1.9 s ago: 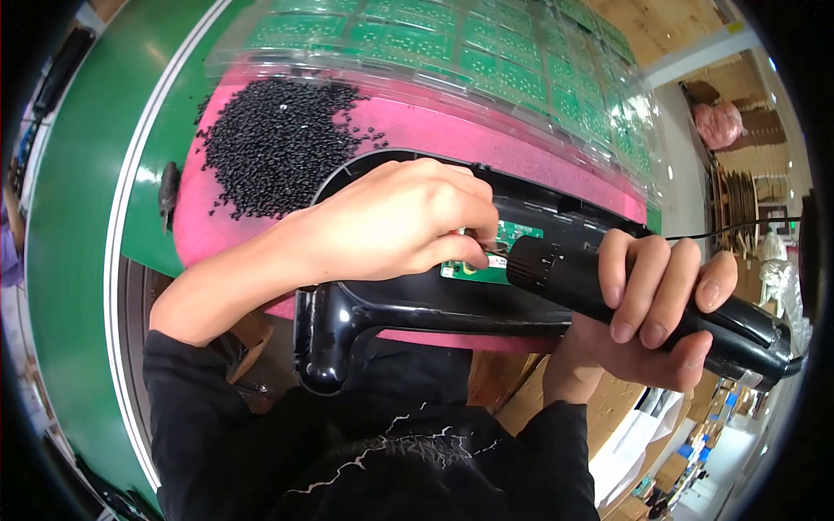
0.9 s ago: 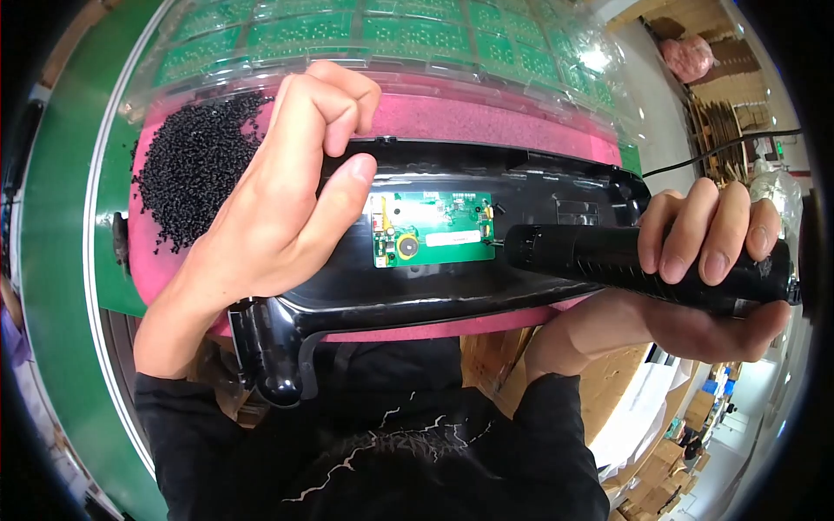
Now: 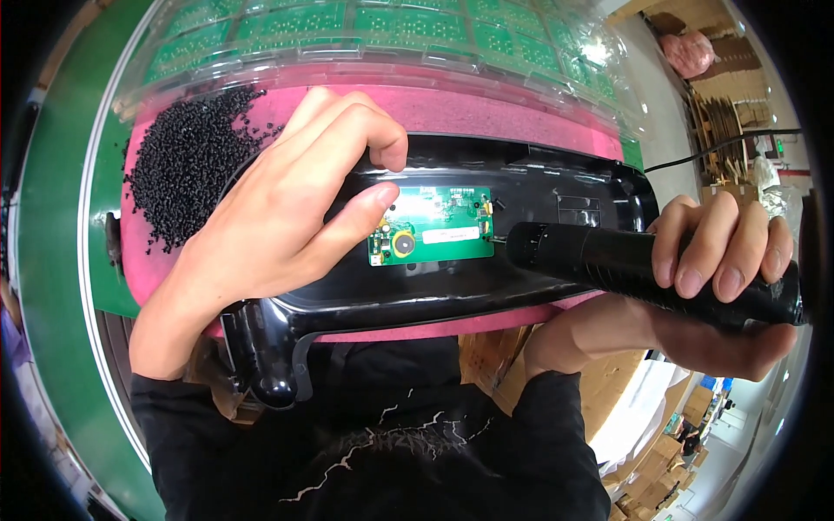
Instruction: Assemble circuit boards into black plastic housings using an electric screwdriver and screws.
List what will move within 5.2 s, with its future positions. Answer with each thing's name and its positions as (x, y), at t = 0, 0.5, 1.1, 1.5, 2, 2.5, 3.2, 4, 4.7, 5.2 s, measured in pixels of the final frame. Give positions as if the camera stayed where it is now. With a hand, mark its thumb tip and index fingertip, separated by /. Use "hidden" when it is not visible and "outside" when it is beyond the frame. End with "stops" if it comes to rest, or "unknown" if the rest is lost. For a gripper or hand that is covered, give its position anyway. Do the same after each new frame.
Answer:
black electric screwdriver: (645, 264) (641, 260) (628, 206) (576, 105) (559, 101) (541, 99) stops
black plastic housing with circuit board: (437, 242) (433, 243) (421, 240) (434, 248) (438, 222) (46, 142) (33, 274) stops
black plastic housing: hidden hidden hidden hidden hidden (628, 337) (667, 343) (544, 267) (416, 214) (387, 193)
left hand: (374, 192)/(385, 159) (379, 198)/(387, 165) (343, 145)/(350, 104) (341, 173)/(330, 154) (179, 193)/(195, 162) (25, 249)/(30, 248) (41, 203)/(32, 186) (340, 208)/(357, 137) (344, 126)/(334, 112) (308, 62)/(266, 18)
right hand: (766, 371)/(767, 268) (760, 374)/(757, 250) (749, 170)/(723, 145) (679, 112)/(668, 105) unknown

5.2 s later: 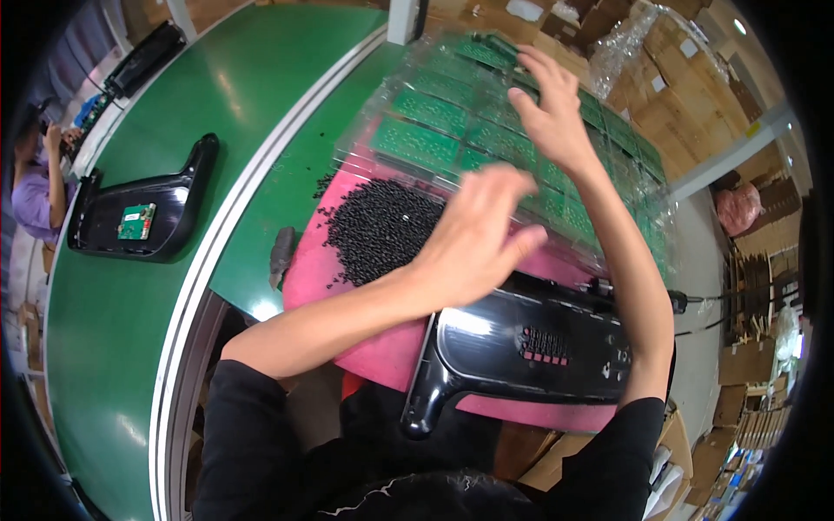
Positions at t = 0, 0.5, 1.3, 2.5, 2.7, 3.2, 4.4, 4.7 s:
green circuit board: (498, 55) (585, 241) (516, 366) (502, 327) (501, 326) (493, 308) stops
left hand: (533, 241)/(518, 189) (573, 279)/(588, 270) (479, 373)/(515, 316) (464, 338)/(490, 284) (463, 338)/(490, 283) (479, 263)/(486, 229) (508, 275)/(515, 267) (501, 258)/(507, 260)
right hand: (519, 97)/(523, 60) (642, 310)/(685, 238) (569, 391)/(574, 343) (542, 355)/(557, 303) (542, 355)/(556, 303) (588, 338)/(612, 281) (696, 291)/(662, 244) (700, 320)/(674, 273)

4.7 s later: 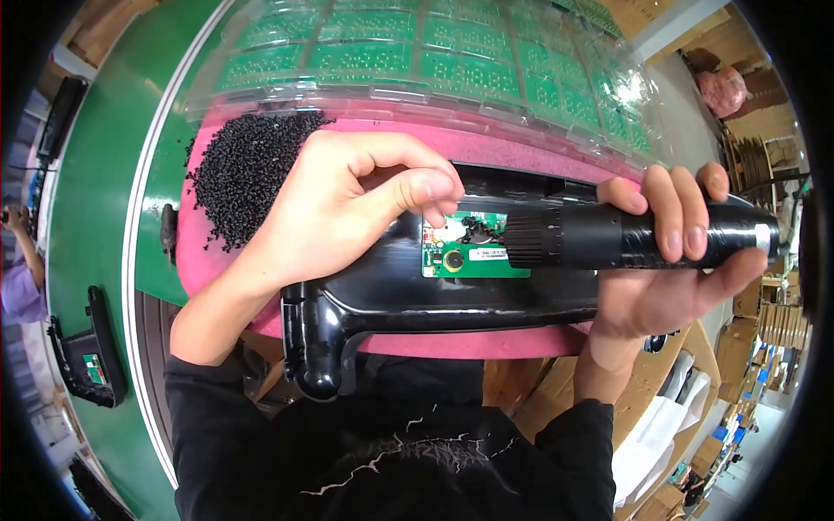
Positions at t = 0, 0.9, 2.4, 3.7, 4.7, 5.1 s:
black electric screwdriver: (632, 237) (607, 233) (597, 225) (622, 192) (621, 158) (623, 203)
small round magnet with screws: (476, 231) (453, 221) (461, 221) (433, 237) stops
left hand: (439, 192)/(451, 192) (444, 248)/(423, 213) (437, 234)/(433, 212) (422, 239)/(422, 226) (413, 228)/(412, 220) (421, 231)/(420, 219)
right hand: (763, 267)/(720, 185) (739, 310)/(707, 201) (738, 271)/(704, 188) (676, 162)/(631, 122) (600, 121)/(572, 106) (703, 183)/(671, 147)

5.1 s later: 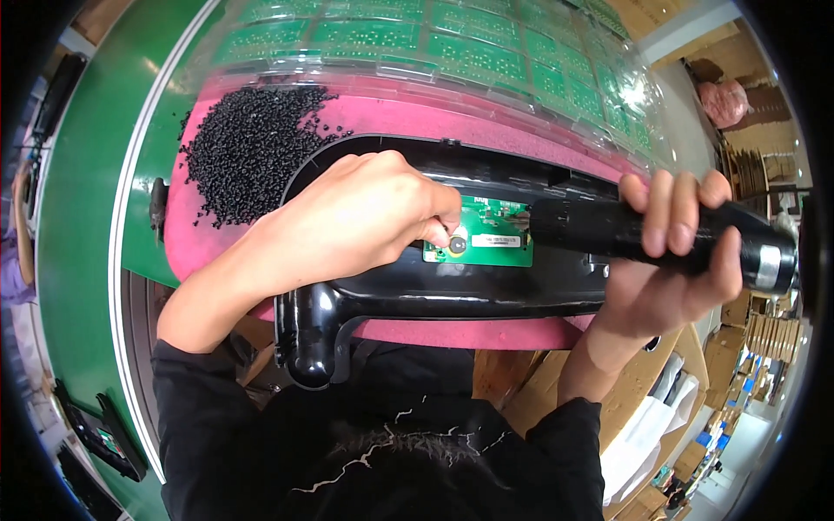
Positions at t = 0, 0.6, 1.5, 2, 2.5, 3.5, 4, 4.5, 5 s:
black electric screwdriver: (652, 234) (634, 262) (610, 248) (582, 148) (619, 207) (620, 251) (608, 276) (570, 289) (612, 280)
left hand: (438, 235)/(437, 222) (458, 239)/(458, 224) (440, 187)/(450, 164) (424, 195)/(448, 169) (438, 210)/(452, 179) (448, 204)/(467, 182) (457, 166)/(454, 153) (434, 211)/(439, 189) (450, 258)/(438, 227)
right hand: (734, 240)/(710, 195) (732, 326)/(728, 253) (674, 323)/(660, 222) (559, 140)/(522, 88) (636, 196)/(607, 144) (749, 292)/(735, 214) (665, 308)/(641, 201) (552, 361)/(556, 217) (693, 322)/(634, 221)

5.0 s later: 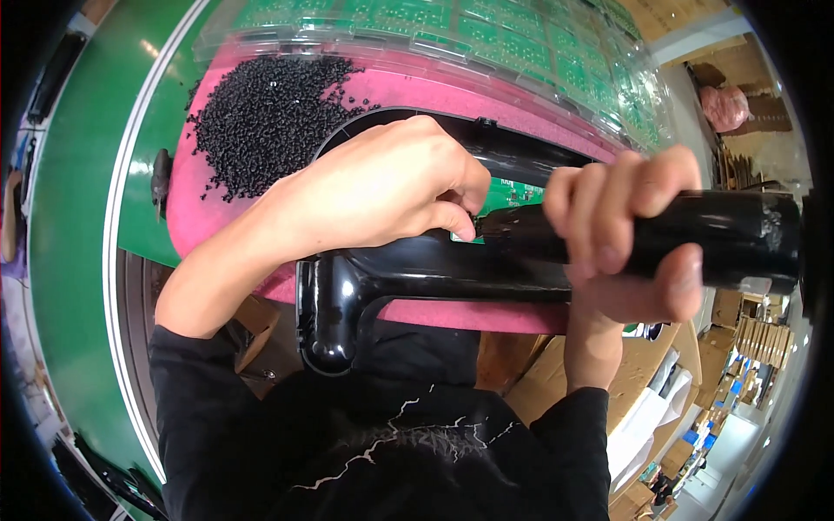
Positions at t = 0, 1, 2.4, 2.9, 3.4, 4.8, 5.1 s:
black electric screwdriver: (639, 237) (623, 180) (636, 187) (633, 190) (633, 156) (690, 235) (670, 189)
black plastic housing: (489, 237) (489, 237) (489, 237) (489, 237) (489, 237) (489, 237) (508, 232)
left hand: (468, 234)/(456, 204) (455, 188)/(458, 167) (458, 164)/(455, 150) (453, 155)/(452, 148) (458, 168)/(455, 153) (433, 249)/(484, 178) (460, 196)/(496, 141)
right hand: (711, 270)/(654, 187) (672, 166)/(641, 107) (679, 170)/(632, 119) (677, 177)/(641, 114) (624, 146)/(575, 105) (695, 245)/(670, 200) (713, 166)/(677, 136)

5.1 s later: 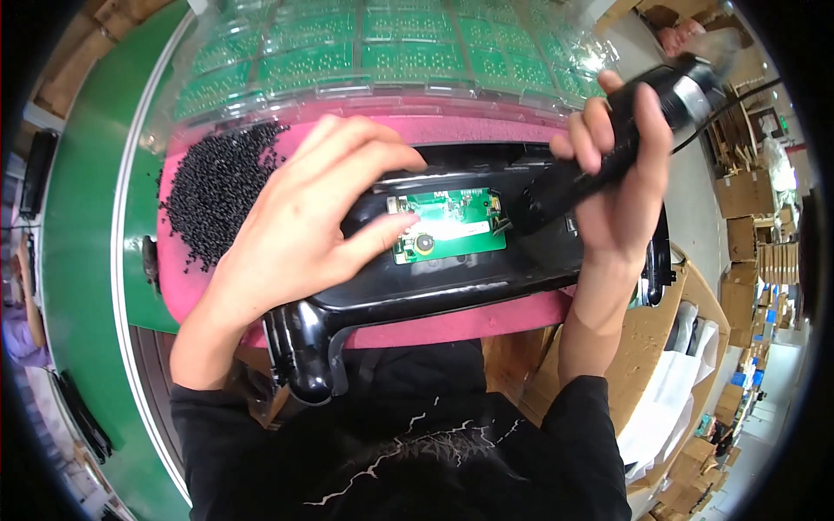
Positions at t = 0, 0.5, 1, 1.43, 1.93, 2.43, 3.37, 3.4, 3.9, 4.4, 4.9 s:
black electric screwdriver: (612, 146) (563, 58) stops
black plastic housing: (453, 242) (460, 225) (99, 200) (73, 137) hidden hidden (57, 307) stops
green circuit board: (447, 225) (417, 233) (69, 175) hidden hidden hidden (61, 312) stops
black plastic housing: hidden hidden hidden hidden hidden (632, 382) (696, 284) (646, 267) (406, 235) (391, 223) (330, 207)
green circuit board: hidden hidden hidden hidden hidden hidden hidden hidden hidden outside (283, 56)
white foam sheet: hidden (651, 404) (651, 404) (651, 404) (638, 407) (703, 431) (695, 419) (695, 418) (686, 406) stops
left hand: (391, 222)/(407, 161) (336, 181)/(319, 168) (60, 263)/(66, 252) (49, 292)/(49, 266) (78, 219)/(66, 212) (50, 327)/(27, 285) (393, 411)/(422, 422) (374, 402)/(403, 410) (344, 167)/(338, 144) (348, 155)/(336, 145) (278, 127)/(269, 43)
right hand: (647, 102)/(600, 87) (560, 100)/(603, 72) (677, 314)/(689, 297) (601, 378)/(614, 366) (604, 407)/(646, 385) (707, 428)/(713, 435) (764, 362)/(771, 349) (740, 328)/(746, 314) outside outside (368, 146)/(345, 52)

